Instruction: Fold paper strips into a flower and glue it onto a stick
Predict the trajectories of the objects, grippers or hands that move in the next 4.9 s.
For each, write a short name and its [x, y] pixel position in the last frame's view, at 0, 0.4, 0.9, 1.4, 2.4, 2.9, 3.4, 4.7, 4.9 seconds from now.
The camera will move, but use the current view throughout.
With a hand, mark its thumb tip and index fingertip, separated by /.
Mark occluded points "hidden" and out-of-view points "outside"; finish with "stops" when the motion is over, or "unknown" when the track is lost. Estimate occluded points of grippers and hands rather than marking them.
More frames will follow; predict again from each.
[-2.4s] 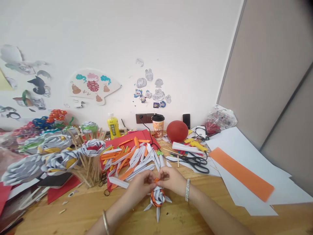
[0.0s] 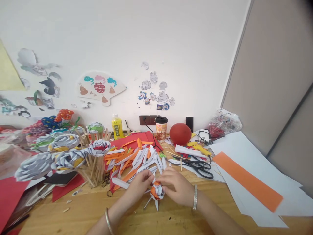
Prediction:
short wooden glue applicator stick: [181, 164] [181, 164] [181, 164] [181, 164] [169, 173] [162, 178] [167, 172] [161, 180] [161, 181]
right hand: [163, 188]/[154, 185] [164, 185]/[153, 182] [165, 182]/[154, 183] [165, 183]/[154, 184] [177, 163]/[173, 162] [162, 178]/[160, 177] [165, 170]/[167, 173] [159, 183]/[158, 185] [159, 183]/[159, 186]

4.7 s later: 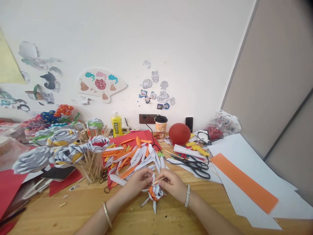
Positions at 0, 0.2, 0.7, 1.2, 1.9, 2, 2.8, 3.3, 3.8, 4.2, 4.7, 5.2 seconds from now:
orange and white paper flower on a stick: [156, 192] [156, 192] [156, 192] [154, 190] [155, 192] [155, 192] [153, 192] [155, 185] [160, 184] [162, 183] [159, 180] [160, 179]
short wooden glue applicator stick: [159, 179] [158, 180] [159, 179] [159, 177] [157, 179] [158, 180] [168, 169] hidden hidden hidden hidden hidden
left hand: [157, 178]/[155, 179] [156, 178]/[155, 179] [156, 181]/[156, 183] [152, 181]/[157, 182] [152, 181]/[153, 186] [152, 181]/[152, 186] [148, 183]/[150, 187] [151, 176]/[153, 180] [156, 179]/[158, 183] [157, 182]/[162, 178] [160, 186]/[164, 171] [154, 174]/[156, 164]
right hand: [156, 181]/[156, 183] [157, 181]/[156, 185] [157, 180]/[156, 185] [159, 179]/[155, 179] [157, 180]/[157, 183] [157, 181]/[156, 183] [169, 170]/[166, 171] [160, 171]/[156, 176] [161, 168]/[159, 175] [163, 168]/[161, 174] [162, 166]/[160, 174] [163, 166]/[159, 168]

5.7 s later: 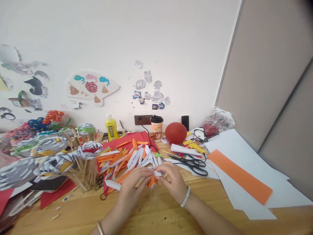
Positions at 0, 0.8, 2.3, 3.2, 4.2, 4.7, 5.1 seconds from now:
orange and white paper flower on a stick: [154, 180] [155, 183] [155, 192] [155, 199] [152, 199] stops
left hand: [150, 177]/[152, 177] [155, 182]/[155, 181] [155, 181]/[152, 183] [152, 188]/[152, 189] [153, 184]/[149, 185] [152, 185]/[150, 186] [150, 189]/[153, 189]
right hand: [156, 176]/[154, 172] [156, 178]/[156, 178] [154, 181]/[157, 179] [155, 188]/[154, 187] [153, 192]/[149, 193] [154, 197]/[151, 199] [148, 208]/[146, 199]

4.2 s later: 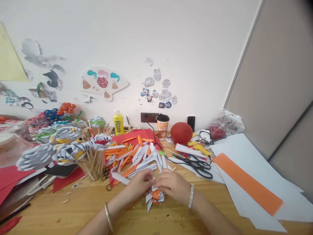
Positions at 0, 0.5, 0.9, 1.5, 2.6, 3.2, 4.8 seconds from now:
orange and white paper flower on a stick: [156, 195] [155, 195] [156, 196] [156, 196] [151, 180] [156, 185] [161, 192]
short wooden glue applicator stick: [174, 169] [174, 169] [174, 169] [174, 169] [168, 168] [158, 177] [160, 181]
left hand: [158, 180]/[154, 181] [156, 181]/[154, 182] [154, 185]/[157, 185] [158, 181]/[156, 183] [152, 176]/[150, 169] [150, 180]/[157, 179] [161, 186]/[157, 190]
right hand: [157, 188]/[154, 189] [159, 193]/[155, 194] [153, 203]/[150, 194] [158, 194]/[154, 194] [168, 170]/[166, 169] [159, 180]/[157, 180] [160, 181]/[159, 183]

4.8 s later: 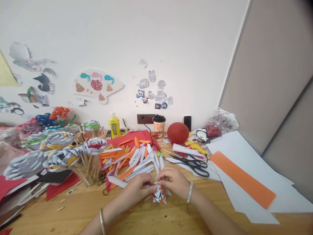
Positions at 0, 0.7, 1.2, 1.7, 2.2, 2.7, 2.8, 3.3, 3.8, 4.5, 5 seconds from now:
orange and white paper flower on a stick: [158, 193] [156, 192] [155, 191] [155, 191] [154, 182] [156, 180] [156, 180] [159, 177] [155, 176] [155, 180] [156, 189]
short wooden glue applicator stick: [157, 182] [158, 179] [157, 179] [158, 180] [172, 160] hidden hidden hidden hidden hidden hidden
right hand: [157, 182]/[156, 184] [159, 182]/[157, 177] [157, 181]/[157, 180] [158, 182]/[154, 178] [170, 161]/[168, 161] [160, 171]/[154, 168] [160, 169]/[155, 168] [163, 164]/[158, 169] [162, 167]/[159, 167] [160, 175]/[156, 174] [158, 179]/[157, 177]

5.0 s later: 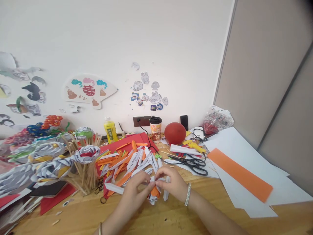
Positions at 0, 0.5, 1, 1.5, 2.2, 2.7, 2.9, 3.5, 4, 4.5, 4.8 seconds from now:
orange and white paper flower on a stick: [154, 193] [155, 192] [157, 196] [154, 201] [155, 201] [152, 198] [150, 196] [152, 197] stops
left hand: [154, 182]/[151, 187] [154, 181]/[153, 183] [155, 183]/[152, 188] [155, 190]/[155, 191] [155, 183]/[152, 190] [153, 180]/[148, 187] [151, 179]/[146, 185] [153, 180]/[149, 185] stops
right hand: [156, 182]/[155, 180] [156, 181]/[155, 179] [156, 184]/[158, 181] [155, 190]/[156, 186] [156, 187]/[151, 188] [155, 188]/[149, 190] [152, 188]/[147, 191] [166, 169]/[165, 167] [170, 167]/[168, 168] [152, 193]/[150, 193] [154, 188]/[151, 191]

